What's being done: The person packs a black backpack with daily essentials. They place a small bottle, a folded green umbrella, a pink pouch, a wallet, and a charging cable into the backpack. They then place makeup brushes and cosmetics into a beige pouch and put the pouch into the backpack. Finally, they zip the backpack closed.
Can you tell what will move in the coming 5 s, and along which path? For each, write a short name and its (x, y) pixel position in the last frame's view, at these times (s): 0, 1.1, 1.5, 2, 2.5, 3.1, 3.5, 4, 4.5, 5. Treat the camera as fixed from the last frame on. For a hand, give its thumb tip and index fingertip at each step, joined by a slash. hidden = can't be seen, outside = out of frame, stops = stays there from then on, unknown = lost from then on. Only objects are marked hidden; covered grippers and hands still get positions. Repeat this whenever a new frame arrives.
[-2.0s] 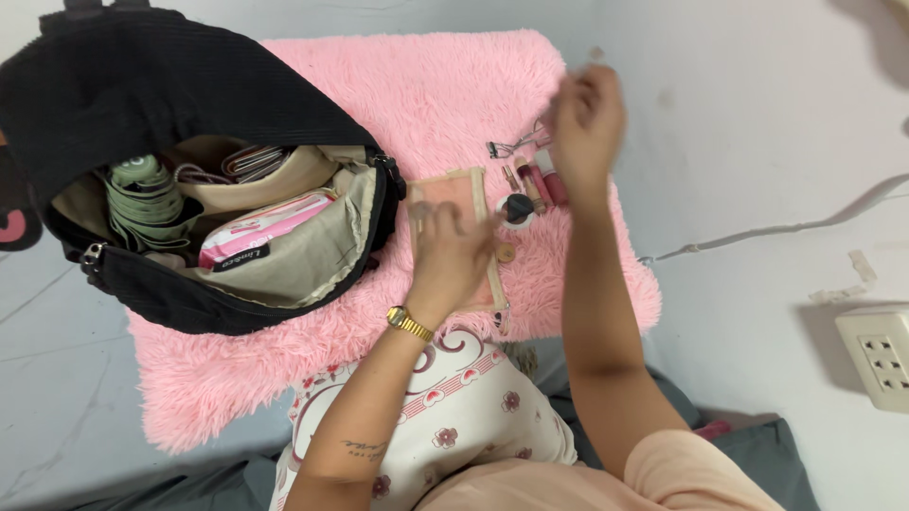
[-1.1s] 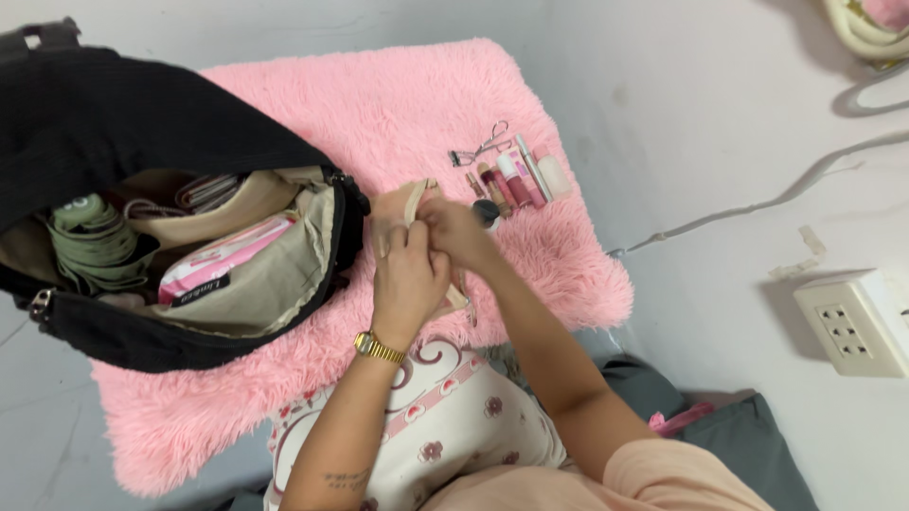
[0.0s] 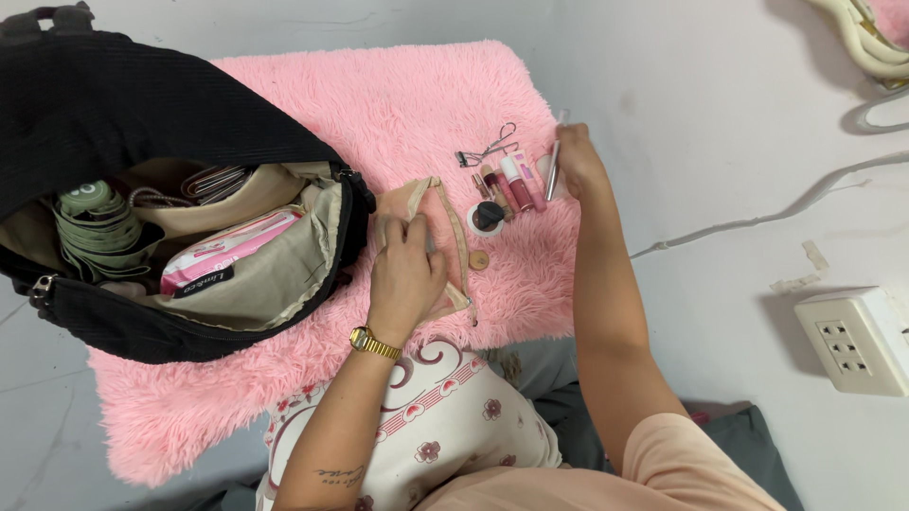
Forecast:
beige mesh pouch: (423, 244) (424, 249) (428, 251) (431, 251) (427, 253) stops
silver makeup pen: (552, 168) (464, 218) (421, 243) (421, 243) (421, 243) hidden hidden hidden hidden hidden
thin rose-gold makeup stick: (480, 187) (480, 187) (480, 187) (480, 187) (477, 186) (415, 246) (413, 240) hidden hidden hidden
left hand: (435, 252)/(423, 220) (429, 260)/(426, 207) (423, 263)/(419, 209) (424, 261)/(420, 205) (421, 263)/(417, 206) (406, 260)/(409, 199) (411, 259)/(407, 217) (415, 267)/(406, 208) stops
right hand: (563, 121)/(559, 126) (416, 240)/(416, 199) (509, 162)/(511, 155) (506, 180)/(511, 191) (470, 186)/(484, 178) (411, 226)/(414, 215) (414, 227)/(411, 216) (409, 227)/(401, 213) (467, 223)/(452, 212) (491, 243)/(479, 199)

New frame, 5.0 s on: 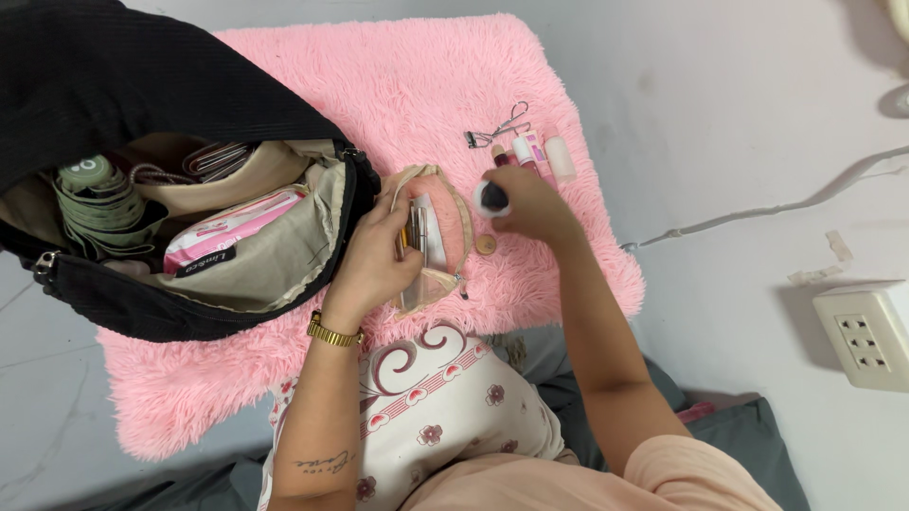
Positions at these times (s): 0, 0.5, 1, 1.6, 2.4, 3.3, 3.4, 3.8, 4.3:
small round tan pot: (486, 244) (486, 244) (486, 244) (486, 244) (497, 216) hidden hidden hidden hidden
left hand: (412, 250)/(405, 186) (418, 240)/(402, 180) (420, 239)/(404, 180) (417, 239)/(402, 179) (402, 254)/(398, 182) (404, 255)/(393, 180) (406, 254)/(392, 178) (402, 251)/(388, 173) (398, 252)/(386, 174)
right hand: (497, 223)/(486, 177) (426, 268)/(415, 253) (425, 266)/(407, 246) (407, 237)/(385, 206) (483, 228)/(484, 211) (390, 191)/(387, 181) (396, 207)/(394, 199) (496, 168)/(500, 157) (492, 171)/(496, 138)

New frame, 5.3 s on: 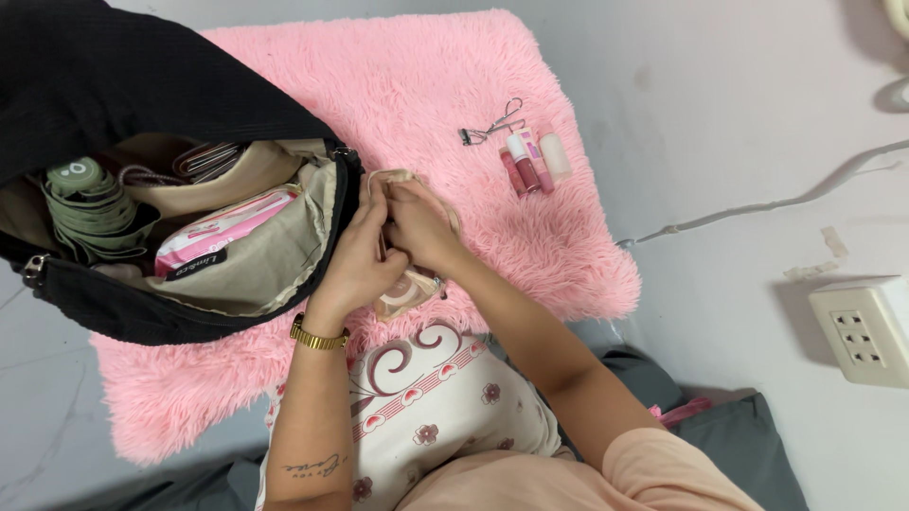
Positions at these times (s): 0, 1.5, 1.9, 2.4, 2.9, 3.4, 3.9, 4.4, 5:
rose lip gloss with white cap: (523, 163) (523, 163) (519, 160) (516, 158) (437, 192) (421, 202) (408, 212) stops
pink patterned cosmetic tube: (537, 159) (537, 159) (537, 159) (537, 159) (537, 159) (537, 159) (528, 145) (508, 159) (405, 207)
right hand: (386, 221)/(376, 195) (395, 204)/(391, 182) (511, 133)/(518, 125) (507, 156)/(515, 127) (456, 211)/(454, 184) (414, 238)/(400, 232) (540, 156)/(544, 149) (507, 189)/(515, 162) (412, 247)/(402, 239)

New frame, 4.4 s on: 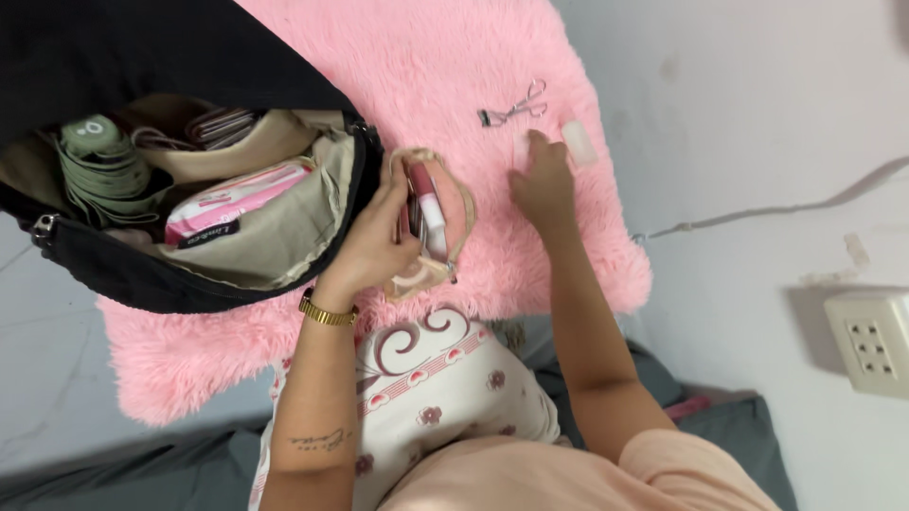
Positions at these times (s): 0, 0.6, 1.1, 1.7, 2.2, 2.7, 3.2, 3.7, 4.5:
pink patterned cosmetic tube: (523, 152) (417, 195) hidden hidden hidden hidden hidden hidden hidden
small frosted white bottle: (578, 143) (578, 143) (567, 132) (464, 200) (435, 248) stops
left hand: (412, 246)/(399, 165) (415, 242)/(400, 160) (411, 239)/(397, 159) (419, 242)/(401, 156) (425, 243)/(402, 159) (429, 245)/(406, 161) (419, 245)/(402, 162) (442, 236)/(405, 159) (443, 224)/(411, 149)
right hand: (519, 182)/(529, 155) (421, 237)/(411, 228) (553, 127)/(563, 113) (456, 207)/(481, 149) (431, 234)/(435, 225) (456, 232)/(457, 210) (447, 211)/(454, 206) (438, 212)/(444, 171) (477, 187)/(450, 154)

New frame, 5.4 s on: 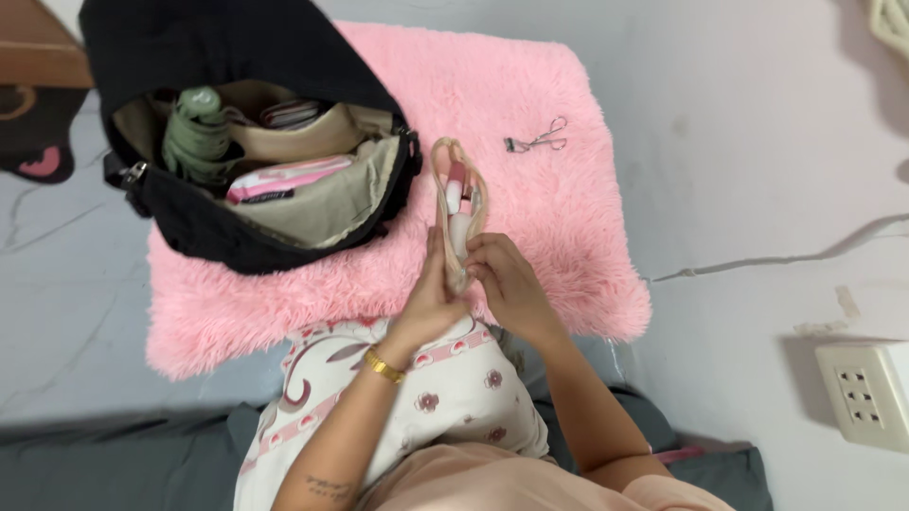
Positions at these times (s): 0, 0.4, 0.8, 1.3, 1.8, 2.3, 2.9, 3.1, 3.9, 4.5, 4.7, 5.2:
black backpack: (253, 131) (253, 131) (253, 131) (253, 131) (253, 131) (265, 142) (273, 117) (271, 117) (264, 125) (249, 128) (244, 122) (255, 116)
beige mesh pouch: (457, 213) (454, 219) (468, 227) (457, 239) (407, 45) (217, 64) (202, 79) (197, 84) (215, 116) (225, 151) (222, 153) (235, 150)
left hand: (472, 282)/(440, 223) (462, 277)/(440, 233) (481, 289)/(450, 245) (486, 317)/(451, 258) (272, 227)/(242, 161) (274, 246)/(273, 209) (254, 182)/(242, 163) (260, 168)/(237, 139) (251, 190)/(221, 151) (251, 196)/(220, 173) (246, 188)/(211, 165) (232, 183)/(226, 169)
right hand: (477, 266)/(471, 259) (473, 267)/(467, 261) (488, 142)/(489, 138) (460, 238)/(474, 198) (416, 130)/(441, 24) (271, 137)/(268, 63) (242, 141)/(249, 52) (243, 143)/(246, 59) (278, 146)/(245, 84) (271, 169)/(247, 139) (267, 171)/(227, 149) (266, 154)/(242, 141)

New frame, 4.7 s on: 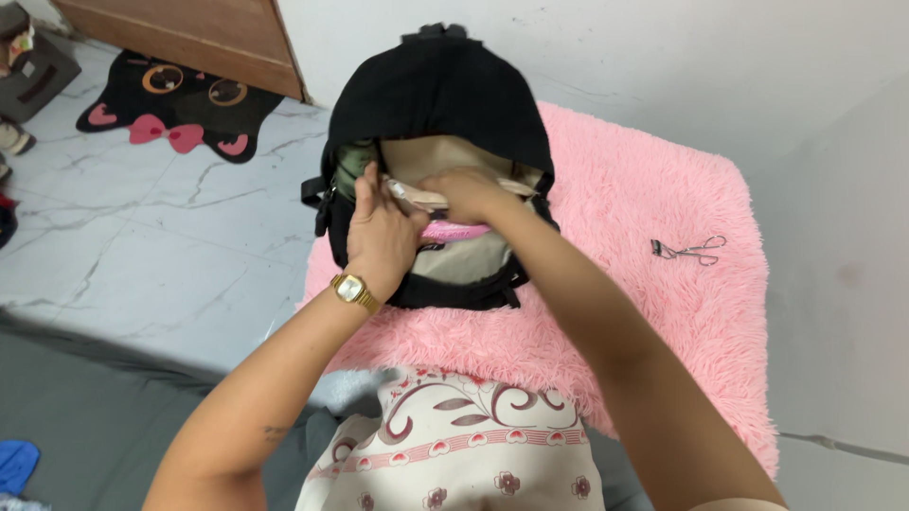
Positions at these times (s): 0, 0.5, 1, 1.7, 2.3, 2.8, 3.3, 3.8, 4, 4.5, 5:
black backpack: (436, 170) (446, 169) (443, 174) (439, 175) (450, 169) (450, 172) (454, 166) (471, 172) (475, 188) (482, 196) (505, 213)
beige mesh pouch: (423, 199) (438, 201) (450, 199) (479, 199) (479, 199) (479, 199) (479, 199) (479, 199) (479, 199) hidden hidden
metal eyelash curler: (687, 251) (687, 251) (687, 251) (669, 205) (463, 120) (451, 129) hidden hidden hidden hidden hidden
left hand: (423, 229)/(402, 202) (415, 222)/(412, 208) (412, 209)/(413, 203) (437, 198)/(433, 167) (418, 175)/(428, 164) (424, 168)/(426, 155) (424, 159)/(434, 142) (361, 192)/(349, 188) (341, 157)/(336, 166) (395, 163)/(383, 141) (523, 129)/(512, 124)
right hand: (443, 218)/(417, 191) (450, 204)/(434, 188) (503, 207)/(492, 181) (654, 215)/(660, 205) (470, 134)/(468, 97) (450, 145)/(451, 114) (462, 135)/(461, 120) (389, 199)/(384, 170) (354, 182)/(354, 147) (473, 110)/(474, 106) (598, 122)/(587, 129)

